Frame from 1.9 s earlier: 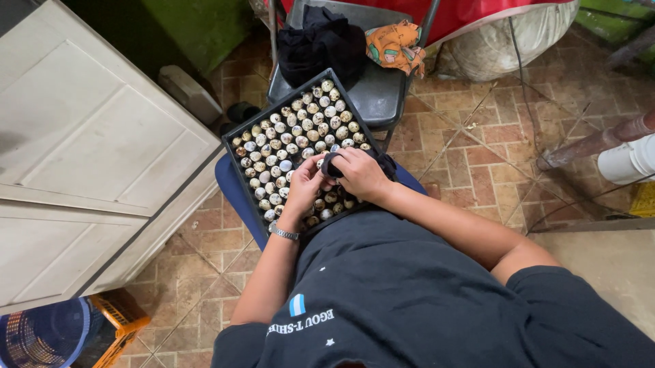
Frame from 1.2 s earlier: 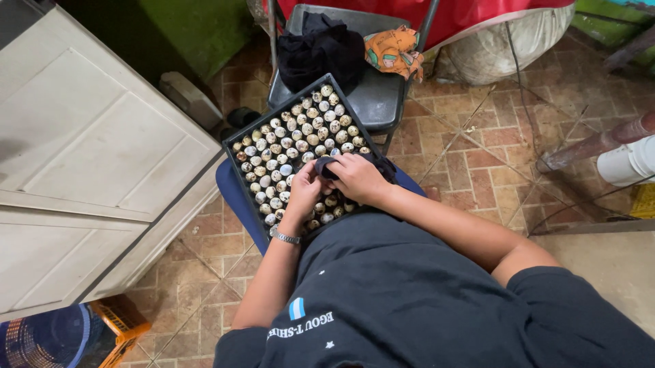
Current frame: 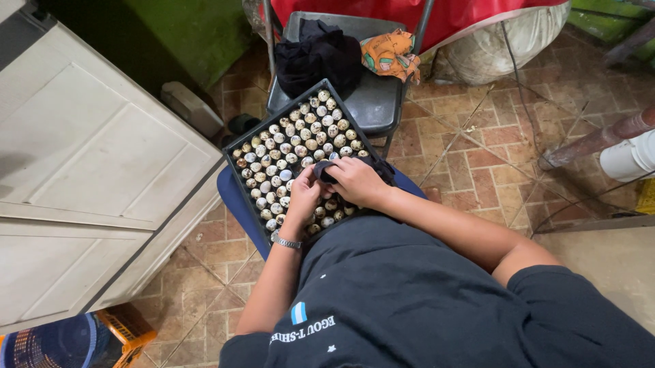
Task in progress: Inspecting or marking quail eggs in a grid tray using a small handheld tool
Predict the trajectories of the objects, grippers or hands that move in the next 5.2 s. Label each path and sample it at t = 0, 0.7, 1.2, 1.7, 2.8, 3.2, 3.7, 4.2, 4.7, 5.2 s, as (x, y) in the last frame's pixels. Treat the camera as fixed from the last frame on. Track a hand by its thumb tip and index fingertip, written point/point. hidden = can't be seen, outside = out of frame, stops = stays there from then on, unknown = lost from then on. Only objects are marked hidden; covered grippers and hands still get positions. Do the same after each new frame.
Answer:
right hand: (330, 183)/(327, 171) (330, 182)/(327, 171) (331, 175)/(333, 180) (334, 171)/(338, 180) (336, 171)/(339, 176) (335, 171)/(338, 177) (334, 174)/(339, 183) (334, 174)/(339, 182) (333, 176)/(338, 184) (331, 172)/(339, 178)

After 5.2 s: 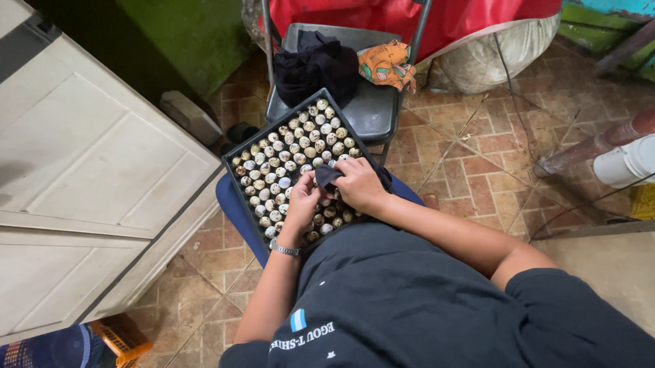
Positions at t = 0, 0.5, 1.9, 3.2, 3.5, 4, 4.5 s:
small dark wiping cloth: (326, 177) (327, 177) (328, 166) (333, 172) (338, 170) stops
speckled quail egg: hidden hidden (313, 178) hidden hidden (299, 169) (291, 167)
left hand: (326, 185)/(325, 173) (328, 184)/(326, 174) (319, 179)/(318, 166) (332, 192)/(332, 180) (334, 190)/(328, 172) (304, 172)/(296, 162) (296, 182)/(299, 174)
right hand: (330, 179)/(338, 185) (331, 178)/(338, 185) (338, 178)/(337, 174) (342, 184)/(340, 181) (346, 186)/(344, 177) stops

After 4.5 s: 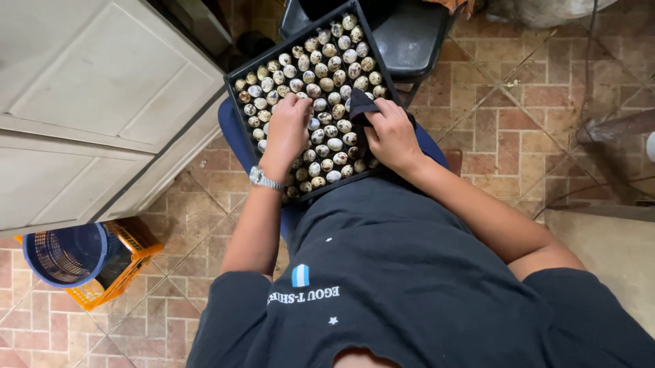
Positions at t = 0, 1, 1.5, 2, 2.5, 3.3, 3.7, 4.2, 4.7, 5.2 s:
speckled quail egg: (302, 97) (307, 112) hidden hidden hidden hidden hidden hidden hidden hidden
speckled quail egg: hidden hidden (323, 86) (340, 98) (343, 101) (338, 100) (337, 103) (345, 98) (344, 100) (342, 103)
left hand: (306, 117)/(311, 107) (337, 151)/(336, 140) (316, 91)/(323, 79) (334, 101)/(342, 89) (338, 103)/(346, 91) (340, 101)/(346, 92) (340, 100)/(348, 91) (346, 109)/(350, 90) (348, 112)/(353, 97) (344, 108)/(351, 91)

